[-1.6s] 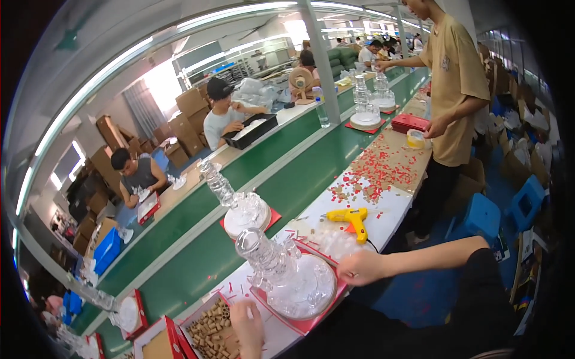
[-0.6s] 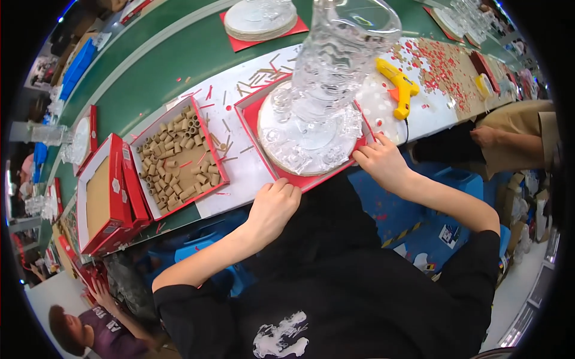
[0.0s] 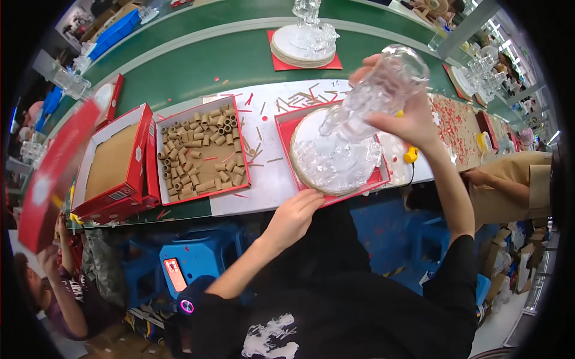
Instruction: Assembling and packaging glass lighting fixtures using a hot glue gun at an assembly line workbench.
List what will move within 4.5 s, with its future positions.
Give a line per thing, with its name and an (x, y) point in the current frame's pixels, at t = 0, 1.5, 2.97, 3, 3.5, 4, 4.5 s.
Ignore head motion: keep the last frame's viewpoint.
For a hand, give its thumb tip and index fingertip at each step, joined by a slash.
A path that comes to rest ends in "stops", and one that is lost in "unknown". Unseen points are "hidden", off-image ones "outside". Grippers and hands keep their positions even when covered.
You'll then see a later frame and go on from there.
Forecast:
clear glass fixture on a round white base: (355, 126) (315, 94) (295, 91) stops
red cardboard tray: (332, 154) (308, 137) stops
yellow hot glue gun: (411, 151) (411, 151) (405, 189) (403, 191) (396, 201) (397, 200) (399, 195)
left hand: (312, 211)/(318, 200) (212, 168)/(207, 153) (325, 181)/(323, 163) (325, 181)/(323, 162) (326, 183)/(324, 165) stops
right hand: (382, 123)/(379, 62) (330, 51)/(335, 28) (414, 217)/(401, 206) (412, 218)/(400, 206) (401, 227)/(396, 223) (401, 227)/(397, 222) (406, 225)/(396, 220)

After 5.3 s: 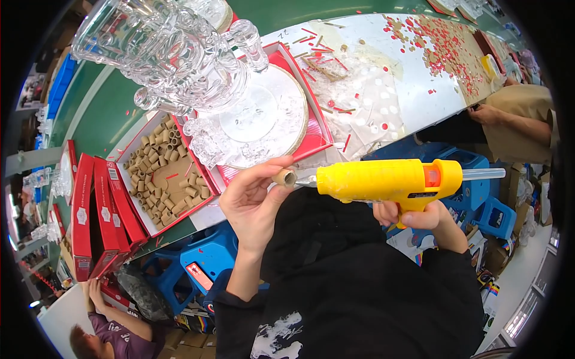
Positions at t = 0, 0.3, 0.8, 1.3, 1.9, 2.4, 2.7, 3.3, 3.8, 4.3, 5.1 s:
yellow hot glue gun: (394, 184) (393, 185) (392, 94) (389, 97) (389, 97) (389, 97) (389, 97) (389, 97) (389, 97) (387, 98) (406, 147)
small brown cardboard tube: (285, 177) (284, 177) (279, 175) (350, 178) (343, 147) (336, 155) (333, 149) (327, 152) (327, 152) (322, 147) (313, 147)
small white cap: hidden hidden hidden (338, 145) (333, 150) (320, 154) (317, 155) (317, 155) (318, 155) (313, 150) (303, 150)
left hand: (288, 184)/(276, 165) (287, 183)/(274, 165) (284, 178)/(273, 157) (354, 186)/(345, 167) (333, 168)/(327, 147) (318, 161)/(318, 145) (312, 162)/(314, 145) (313, 162)/(313, 144) (316, 162)/(314, 145) (307, 157)/(311, 142) (302, 154)/(301, 140)
right hand: (402, 221)/(396, 216) (402, 223)/(395, 218) (404, 104)/(388, 109) (365, 173)/(351, 160) (352, 146)/(347, 137) (349, 152)/(343, 141) (344, 153)/(345, 134) unknown

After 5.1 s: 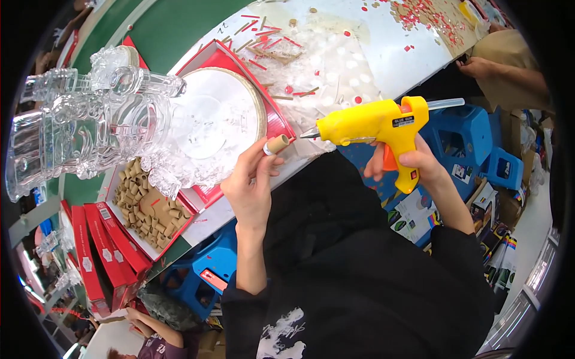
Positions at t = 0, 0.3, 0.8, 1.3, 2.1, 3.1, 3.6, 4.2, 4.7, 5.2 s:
clear glass fixture on a round white base: (142, 124) (142, 124) (142, 124) (142, 124) (142, 124) (142, 124) (142, 124) (142, 124) (142, 124) (138, 72)
red cardboard tray: (222, 121) (222, 121) (222, 121) (222, 121) (222, 121) (222, 121) (222, 121) (222, 121) (216, 124) (188, 121)
yellow hot glue gun: (381, 127) (371, 131) (367, 127) (369, 129) (371, 132) (362, 55) (361, 57) (360, 58) stops
left hand: (268, 154)/(263, 139) (268, 156)/(265, 140) (270, 156)/(266, 140) (267, 156)/(264, 140) (271, 157)/(265, 141) (269, 148)/(264, 141) (270, 155)/(272, 145) (277, 146)/(275, 146) (280, 151)/(280, 132) unknown
right hand: (403, 158)/(371, 136) (391, 166)/(362, 145) (387, 163)/(359, 143) (387, 164)/(362, 146) (385, 169)/(361, 147) (361, 81)/(352, 70) (358, 84)/(348, 69) (356, 85)/(348, 77) (352, 79)/(349, 66) (353, 77)/(346, 69)

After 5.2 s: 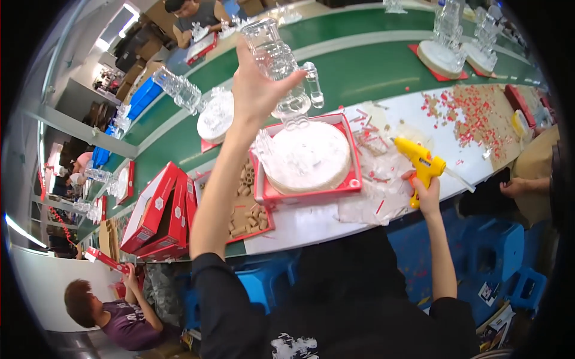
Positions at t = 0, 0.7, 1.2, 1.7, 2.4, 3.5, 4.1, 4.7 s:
clear glass fixture on a round white base: (295, 117) (287, 60) (278, 70) (244, 115) stops
red cardboard tray: (308, 163) (299, 89) (292, 99) (250, 125) stops
yellow hot glue gun: (420, 162) (424, 162) (431, 159) (435, 156) (437, 162) (355, 179) (352, 177) (355, 172)
red cardboard tray: (151, 208) (151, 208) (151, 208) (149, 216) (303, 133) (338, 194) hidden hidden
left hand: (305, 73)/(242, 34) (282, 29)/(250, 14) (285, 66)/(260, 45) (160, 224)/(148, 208) (249, 190)/(244, 187) (302, 204)/(294, 182) unknown
right hand: (414, 178)/(411, 171) (415, 177)/(414, 168) (424, 174)/(425, 163) (426, 169)/(425, 162) (430, 171)/(425, 161) (359, 208)/(355, 197) (348, 198)/(354, 194) (351, 193)/(357, 191)

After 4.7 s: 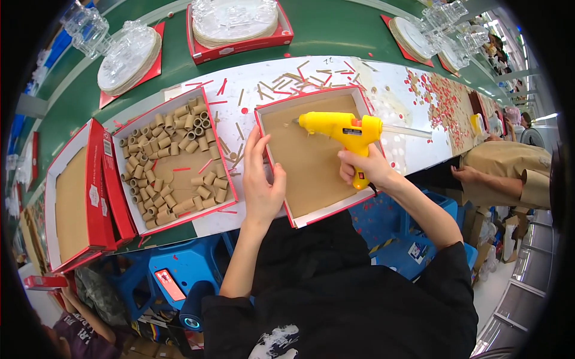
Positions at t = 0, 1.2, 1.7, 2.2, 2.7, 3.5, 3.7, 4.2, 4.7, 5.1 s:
yellow hot glue gun: (346, 131) (392, 124) (393, 124) (379, 158) (380, 158) (362, 203) (361, 203) (362, 202) (409, 191) (409, 191)
right hand: (340, 155)/(343, 153) (383, 144)/(386, 147) (386, 144)/(384, 147) (372, 179)/(376, 185) (373, 182)/(376, 183) (365, 231)/(364, 227) (360, 230)/(362, 229) (361, 228)/(364, 228) (405, 217)/(403, 213) (403, 212)/(406, 214)

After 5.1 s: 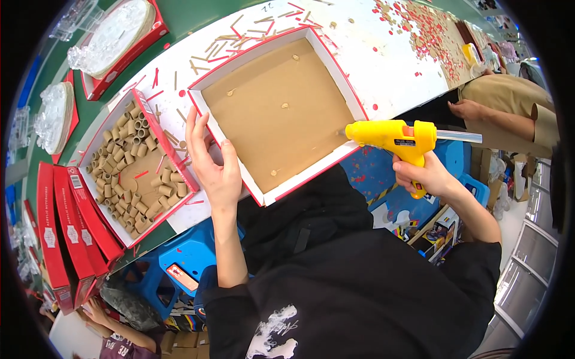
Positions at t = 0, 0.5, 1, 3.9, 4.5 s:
yellow hot glue gun: (398, 139) (400, 139) (411, 121) hidden hidden
clear glass fixture on a round white base: (45, 119) (45, 119) (45, 119) (259, 117) (307, 125)
left hand: (224, 141)/(206, 113) (225, 142)/(209, 113) (232, 139)/(211, 114) (282, 57)/(199, 40) (348, 160)/(226, 115)
right hand: (393, 167)/(398, 167) (395, 167)/(399, 166) (416, 144)/(405, 131) unknown

